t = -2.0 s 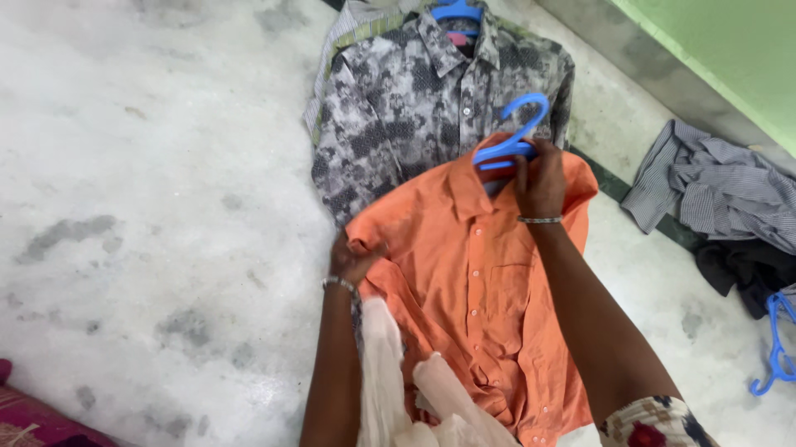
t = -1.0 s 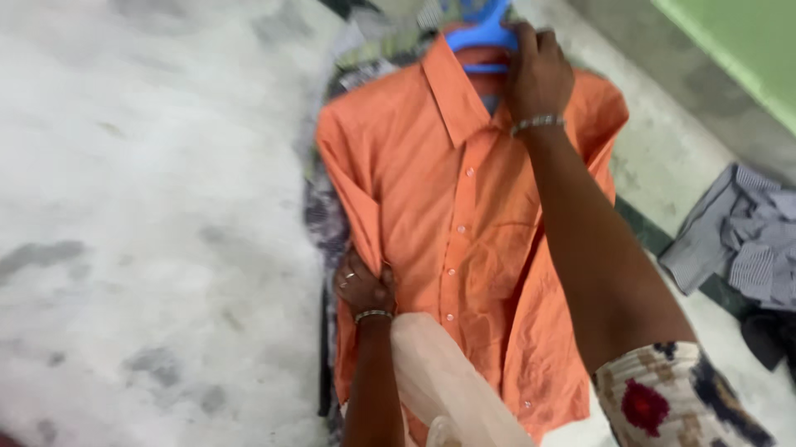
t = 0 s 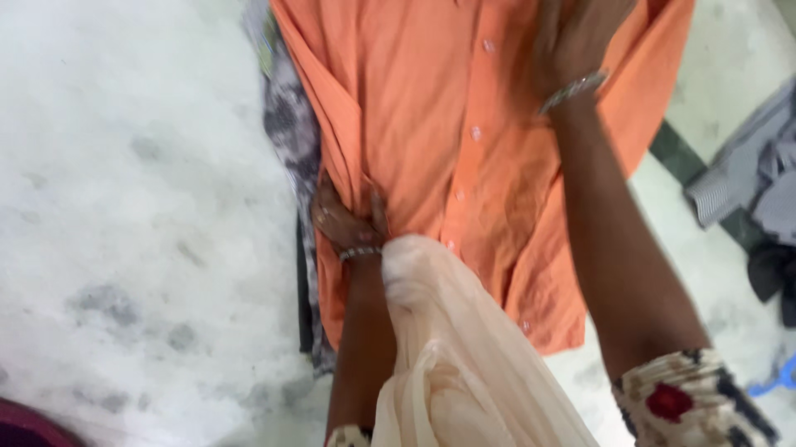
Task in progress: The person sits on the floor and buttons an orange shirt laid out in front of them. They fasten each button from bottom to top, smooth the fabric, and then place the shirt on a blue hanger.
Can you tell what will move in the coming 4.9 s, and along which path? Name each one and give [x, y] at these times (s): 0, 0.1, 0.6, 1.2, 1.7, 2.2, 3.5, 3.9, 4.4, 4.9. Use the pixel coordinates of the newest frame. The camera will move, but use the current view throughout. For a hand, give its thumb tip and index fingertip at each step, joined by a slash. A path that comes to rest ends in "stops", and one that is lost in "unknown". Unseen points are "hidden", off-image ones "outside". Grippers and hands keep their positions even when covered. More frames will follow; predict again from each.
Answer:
orange button-up shirt: [466, 130] [466, 130] [505, 169] [482, 192] [513, 169] [494, 163] [462, 191] [463, 194] [494, 183] [467, 171]
left hand: [377, 195]/[330, 182] [365, 194]/[323, 186] [461, 323]/[420, 287] [444, 374]/[417, 351] [348, 365]/[317, 356] [317, 353]/[310, 356] [293, 152]/[289, 172] [295, 172]/[206, 164] [547, 346]/[519, 316] [509, 318]/[492, 306]

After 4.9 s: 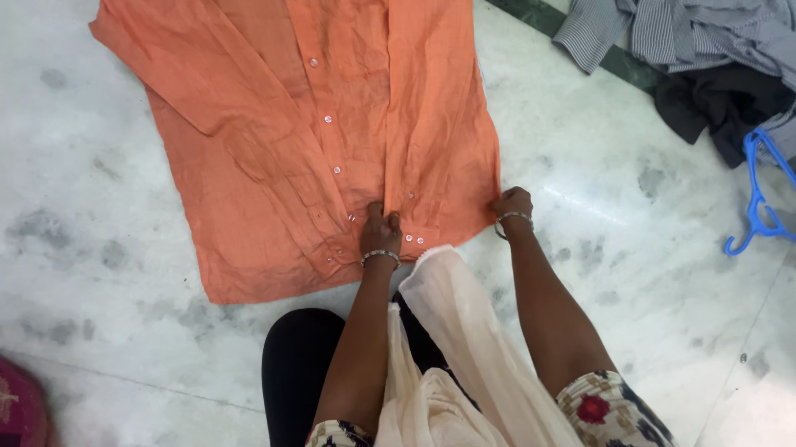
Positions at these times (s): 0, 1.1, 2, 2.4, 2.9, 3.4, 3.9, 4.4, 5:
orange button-up shirt: [323, 93] [301, 56] [358, 50] [336, 55] [330, 90] [312, 94] [307, 91] [306, 91] [308, 100]
left hand: [398, 212]/[384, 208] [362, 198]/[351, 172] [429, 147]/[430, 118] [426, 157]/[430, 117] [447, 185]/[452, 142] [222, 195]/[149, 192] [216, 199]/[223, 196] [272, 218]/[251, 197] [274, 271]/[271, 229]
right hand: [491, 204]/[503, 198] [470, 147]/[480, 148] [464, 165]/[474, 134] [506, 160]/[506, 158] [426, 222]/[424, 205] [458, 173]/[457, 165] [286, 255]/[280, 207] [300, 186]/[302, 164] [345, 289]/[313, 268]

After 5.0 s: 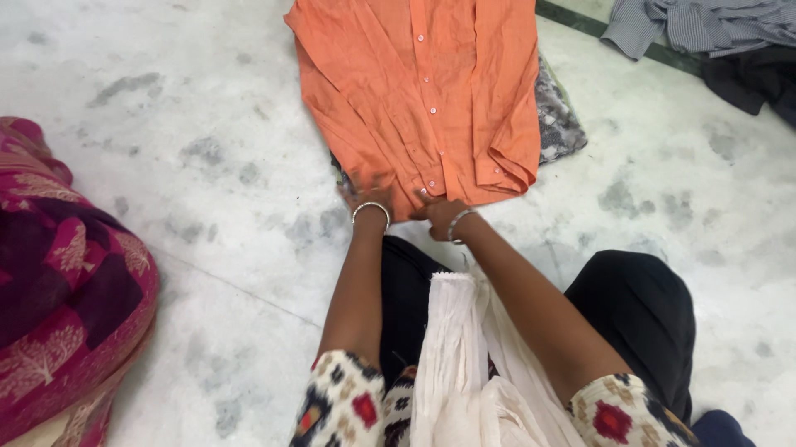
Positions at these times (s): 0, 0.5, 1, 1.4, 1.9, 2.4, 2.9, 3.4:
orange button-up shirt: [420, 75] [404, 64] [455, 64] [434, 25] [384, 49] stops
left hand: [384, 209]/[383, 178] [407, 217]/[397, 214] [450, 202]/[432, 187] [545, 166]/[532, 142] [593, 179]/[583, 165] [601, 172]/[591, 154] [588, 176]/[588, 159] [674, 210]/[676, 150]
right hand: [437, 229]/[411, 214] [473, 209]/[468, 198] [563, 160]/[561, 148] [704, 201]/[718, 204] [652, 277]/[674, 274] [693, 295]/[698, 273] [657, 243]/[681, 239] outside

